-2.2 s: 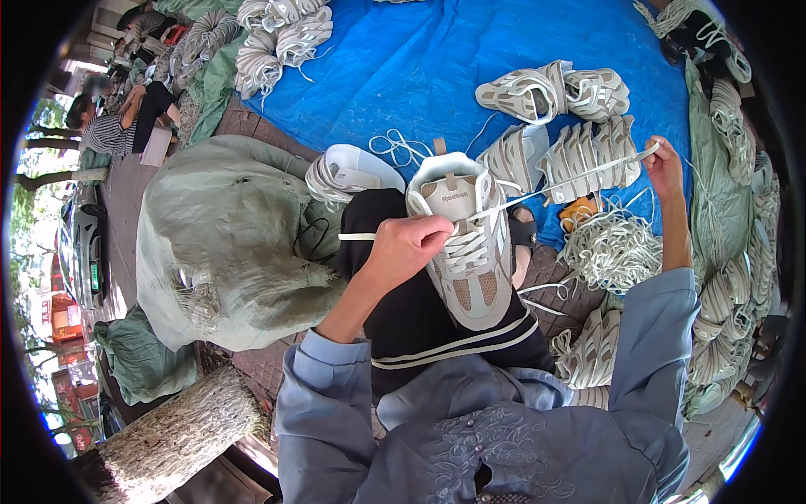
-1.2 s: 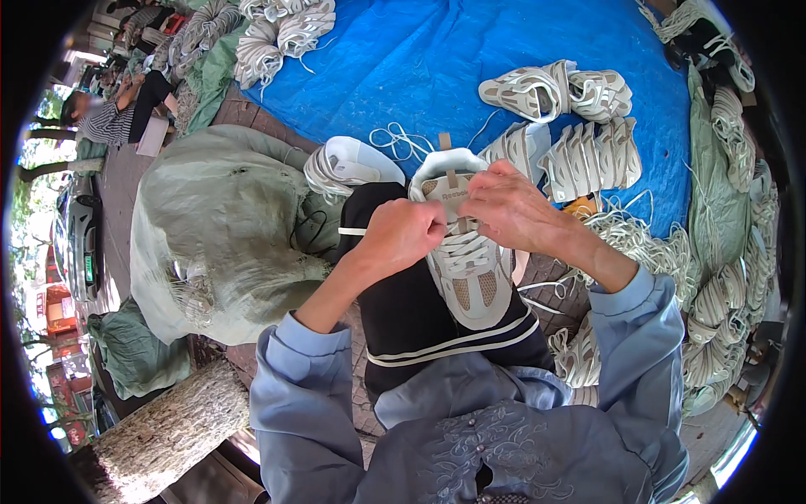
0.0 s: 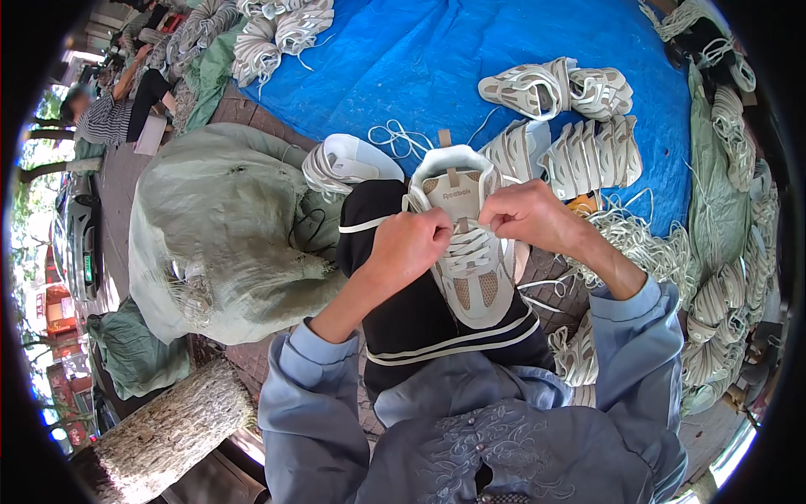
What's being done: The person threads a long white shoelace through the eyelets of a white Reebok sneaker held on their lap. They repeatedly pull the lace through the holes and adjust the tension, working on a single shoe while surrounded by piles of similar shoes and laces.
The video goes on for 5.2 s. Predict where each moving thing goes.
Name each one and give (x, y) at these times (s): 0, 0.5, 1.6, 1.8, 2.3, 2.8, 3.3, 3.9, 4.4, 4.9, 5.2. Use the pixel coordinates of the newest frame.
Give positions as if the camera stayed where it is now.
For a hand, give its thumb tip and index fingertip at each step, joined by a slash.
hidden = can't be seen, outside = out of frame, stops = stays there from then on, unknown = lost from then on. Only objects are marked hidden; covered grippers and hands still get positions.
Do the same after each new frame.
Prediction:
long white shoelace: (466, 234) (466, 235) (464, 228) (463, 227) (461, 226) (461, 226) (451, 231) (463, 230) (450, 244) stops
left hand: (444, 231)/(440, 232) (444, 235)/(441, 237) (433, 221)/(432, 214) (435, 215)/(429, 215) (382, 208)/(387, 194) (179, 244)/(178, 236) (142, 312)/(140, 306) (330, 216)/(335, 207) (423, 240)/(422, 234) (438, 255)/(438, 242) (425, 251)/(420, 246)
right hand: (499, 222)/(495, 222) (507, 218)/(497, 203) (551, 202)/(553, 200) (550, 196)/(553, 196) (565, 179)/(558, 161) (703, 162)/(697, 153) (713, 153)/(709, 148) (570, 172)/(565, 168) (454, 244)/(447, 243) (453, 263)/(451, 259) (482, 236)/(482, 233)

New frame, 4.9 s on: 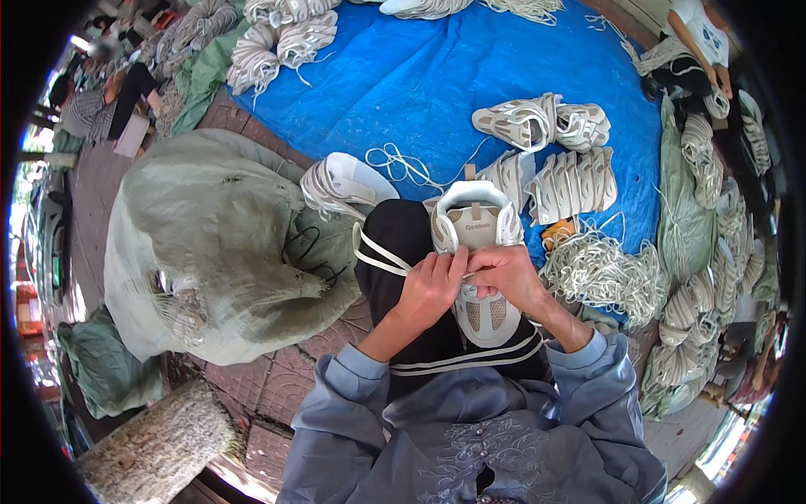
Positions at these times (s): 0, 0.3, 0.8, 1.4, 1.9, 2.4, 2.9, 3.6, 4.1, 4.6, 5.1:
long white shoelace: (474, 267) (469, 266) (479, 265) (473, 264) (476, 265) (475, 259) (484, 244) (470, 244) (469, 249) (468, 251) (474, 243)
left hand: (454, 273)/(456, 260) (439, 269)/(435, 264) (467, 255)/(464, 255) (475, 245)/(474, 244) (478, 246)/(477, 248) (460, 251)/(458, 256) (345, 209)/(359, 207) (178, 217)/(183, 209) (445, 268)/(451, 253) (437, 246)/(437, 245) (178, 220)/(181, 218)
right hand: (470, 279)/(468, 276) (497, 254)/(496, 252) (488, 278)/(487, 274) (492, 257)/(501, 256) (488, 258)/(492, 254) (491, 255)/(500, 248) (519, 210)/(505, 214) (675, 153)/(665, 149) (671, 139)/(659, 132) (690, 145)/(682, 139) (663, 123)/(664, 120)

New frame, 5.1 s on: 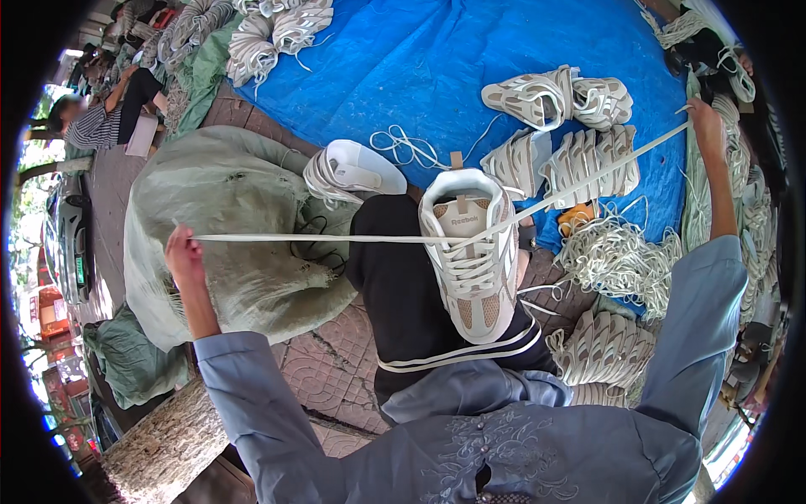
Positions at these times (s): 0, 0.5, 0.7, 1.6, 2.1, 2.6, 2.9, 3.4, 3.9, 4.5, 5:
long white shoelace: (467, 247) (468, 249) (470, 248) (456, 265) (463, 257) (469, 258) (468, 262) (471, 264) (466, 263) (466, 269) (466, 249)
left hand: (184, 228)/(186, 226) (178, 242)/(181, 241) (201, 222)/(204, 214) (435, 257)/(436, 249) (440, 250)/(432, 244) (457, 239)/(456, 237) (470, 229)/(471, 229) (471, 236)/(472, 238) (470, 235)/(469, 237) (440, 307)/(451, 300) (263, 230)/(269, 217)
right hand: (689, 105)/(690, 102) (718, 124)/(711, 118) (680, 129)/(671, 120) (456, 269)/(456, 267) (490, 249)/(501, 246) (492, 241)/(499, 238) (484, 239)/(495, 236) (483, 254)/(495, 248) (489, 245)/(494, 240) (441, 302)/(442, 285) (630, 164)/(614, 165)

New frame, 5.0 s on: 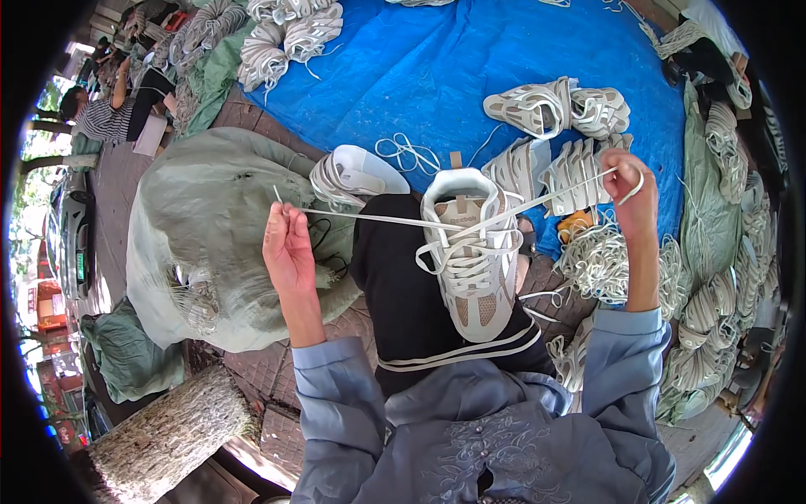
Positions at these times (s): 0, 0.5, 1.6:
left hand: (271, 219)/(278, 207) (263, 227)/(269, 222) (431, 235)/(433, 233)
right hand: (624, 161)/(609, 163) (668, 153)/(655, 145) (462, 245)/(464, 239)

